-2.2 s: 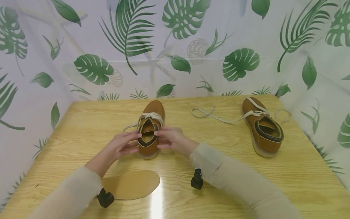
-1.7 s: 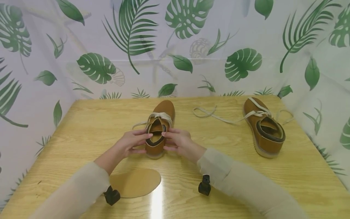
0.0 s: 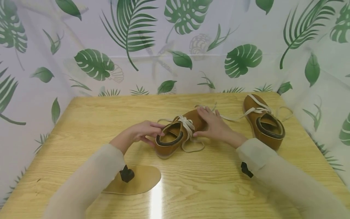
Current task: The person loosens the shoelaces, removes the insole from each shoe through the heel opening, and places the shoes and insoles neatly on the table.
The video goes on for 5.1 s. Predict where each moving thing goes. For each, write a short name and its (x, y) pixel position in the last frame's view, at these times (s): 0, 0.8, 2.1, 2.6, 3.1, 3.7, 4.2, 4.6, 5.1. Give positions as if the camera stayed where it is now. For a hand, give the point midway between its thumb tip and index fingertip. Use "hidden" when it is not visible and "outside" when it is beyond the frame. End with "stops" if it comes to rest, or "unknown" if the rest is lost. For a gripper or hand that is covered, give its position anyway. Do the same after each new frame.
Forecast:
brown leather shoe: (183, 131) (189, 134) (197, 135) (201, 135) stops
cream shoelace: (186, 125) (194, 129) (199, 133) (202, 134) stops
left hand: (171, 129) (176, 129) (174, 129) (178, 127) (177, 128) stops
right hand: (199, 120) (203, 126) (210, 132) (213, 134) (213, 134) (214, 134) (213, 134) (214, 132) (214, 125)

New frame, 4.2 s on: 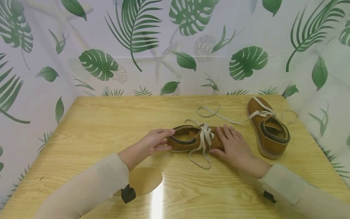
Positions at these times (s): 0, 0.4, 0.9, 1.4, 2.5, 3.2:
right hand: (216, 136) (217, 134) (217, 128) (210, 136) (215, 121) (230, 113)

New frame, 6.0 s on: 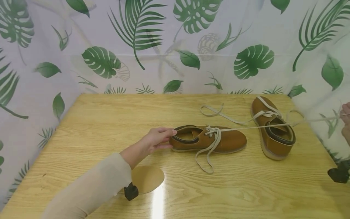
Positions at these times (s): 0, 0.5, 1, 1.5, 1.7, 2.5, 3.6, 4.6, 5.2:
cream shoelace: hidden hidden (215, 133) (215, 133) (215, 133) (215, 134) (217, 130) (219, 129) (222, 127)

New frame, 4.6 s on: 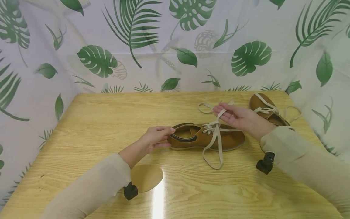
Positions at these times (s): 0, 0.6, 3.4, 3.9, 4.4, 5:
cream shoelace: (217, 126) (220, 125) hidden (234, 130) stops
right hand: (221, 104) (236, 96) unknown

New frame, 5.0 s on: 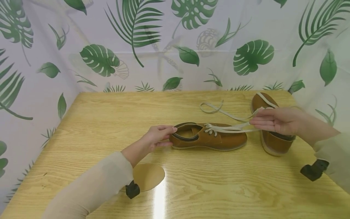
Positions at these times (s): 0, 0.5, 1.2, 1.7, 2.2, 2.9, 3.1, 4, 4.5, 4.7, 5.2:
cream shoelace: (232, 128) (232, 128) (213, 131) (214, 128) (215, 128) (217, 126) (216, 127) (214, 121) (215, 124) (214, 126) (213, 123)
right hand: (255, 112) (230, 118) (212, 128) (210, 125) (211, 122) (213, 115) (212, 119) (217, 107) (214, 110) (212, 112) (213, 109)

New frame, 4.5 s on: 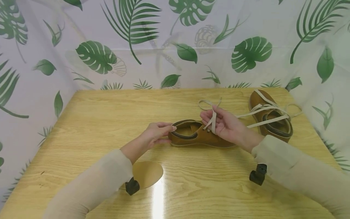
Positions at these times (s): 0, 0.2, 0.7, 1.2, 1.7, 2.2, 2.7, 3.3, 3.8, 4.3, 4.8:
cream shoelace: (213, 122) (213, 124) (211, 120) (213, 119) (216, 118) (216, 122) (219, 119) (222, 125) (225, 115) (231, 110) (233, 109)
right hand: (213, 108) (210, 110) (211, 106) (214, 103) (218, 103) (217, 107) (225, 102) (225, 113) (239, 99) (258, 86) (259, 87)

